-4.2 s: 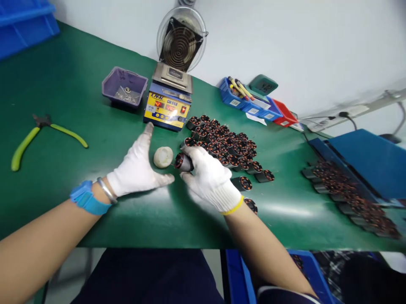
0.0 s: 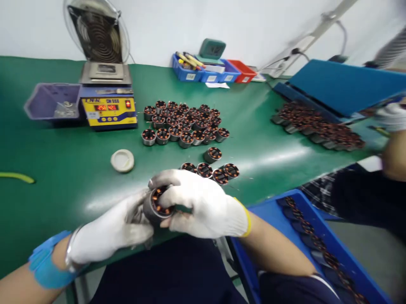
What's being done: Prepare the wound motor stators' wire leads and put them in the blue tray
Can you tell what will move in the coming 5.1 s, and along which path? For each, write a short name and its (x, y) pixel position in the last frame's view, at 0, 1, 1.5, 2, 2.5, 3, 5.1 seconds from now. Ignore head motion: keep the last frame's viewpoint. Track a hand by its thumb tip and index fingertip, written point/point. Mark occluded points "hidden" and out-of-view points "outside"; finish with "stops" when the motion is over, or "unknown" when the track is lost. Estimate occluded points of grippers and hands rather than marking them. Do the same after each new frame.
copper-wound motor stator: (159, 205) (144, 202) (135, 200) (131, 204) (149, 180) (150, 165) hidden
right hand: (166, 224)/(168, 207) (114, 217)/(122, 214) (123, 199)/(128, 202) (144, 211)/(120, 177) (147, 187)/(142, 166) (148, 171)/(148, 151) (108, 58)/(103, 53)

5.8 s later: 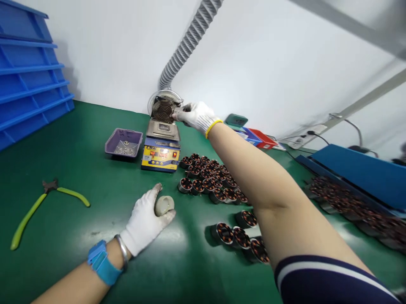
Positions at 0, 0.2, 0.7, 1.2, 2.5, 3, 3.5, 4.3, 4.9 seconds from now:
copper-wound motor stator: (185, 111) (220, 139) (294, 250) hidden hidden hidden hidden hidden hidden
bunch of copper-wound stators: (241, 238) (241, 238) (241, 238) (247, 237) (259, 243) (263, 246) outside outside outside
left hand: (170, 209)/(161, 186) (165, 206)/(154, 183) (235, 275)/(242, 240) (244, 255)/(244, 208) unknown
right hand: (175, 113)/(179, 118) (218, 142)/(215, 130) (284, 249)/(289, 241) (264, 291)/(265, 229) (258, 268)/(249, 239) (253, 261)/(250, 243) outside unknown

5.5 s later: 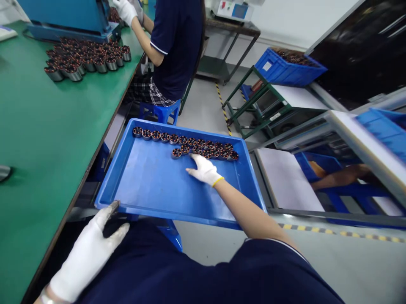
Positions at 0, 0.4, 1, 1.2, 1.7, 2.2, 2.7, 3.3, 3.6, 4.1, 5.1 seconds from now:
copper-wound motor stator: (4, 173) (4, 173) (4, 173) outside outside hidden hidden outside hidden outside outside
left hand: (125, 220)/(116, 202) (96, 244)/(94, 224) outside outside unknown
right hand: (186, 170)/(188, 156) (173, 173)/(174, 160) (73, 184)/(69, 161) outside unknown

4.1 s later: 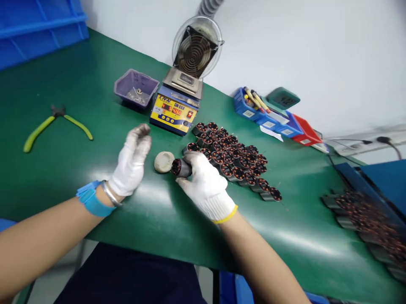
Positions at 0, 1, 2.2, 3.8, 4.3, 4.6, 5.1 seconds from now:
copper-wound motor stator: (181, 168) (183, 164) hidden outside hidden hidden hidden
copper-wound motor stator: (271, 194) (271, 194) (271, 194) (271, 194) (271, 194) (262, 180) (188, 221)
left hand: (149, 139)/(150, 130) (166, 146)/(168, 148) (161, 146)/(162, 144) unknown
right hand: (184, 177)/(183, 159) (187, 165)/(182, 163) unknown

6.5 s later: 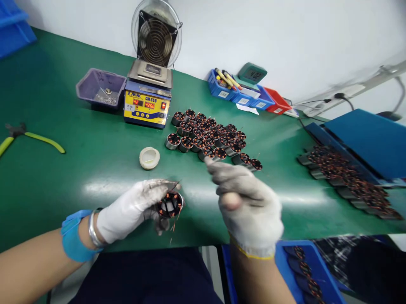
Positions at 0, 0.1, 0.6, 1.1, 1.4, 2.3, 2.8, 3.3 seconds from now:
copper-wound motor stator: (170, 205) (171, 206) (181, 186) (179, 168) (170, 160) (179, 159) (183, 143) (164, 44)
left hand: (173, 187)/(181, 192) (170, 185)/(178, 204) (166, 220)/(144, 222) (130, 153)/(129, 158) (152, 175)/(146, 139) (151, 166)/(150, 146) (152, 168)/(146, 142) (156, 165)/(143, 138)
right hand: (220, 196)/(216, 184) (179, 214)/(176, 172) (183, 188)/(178, 170) (176, 169)/(174, 153) (167, 166)/(163, 147) (172, 157)/(167, 152) (175, 136)/(169, 133) (161, 61)/(156, 52)

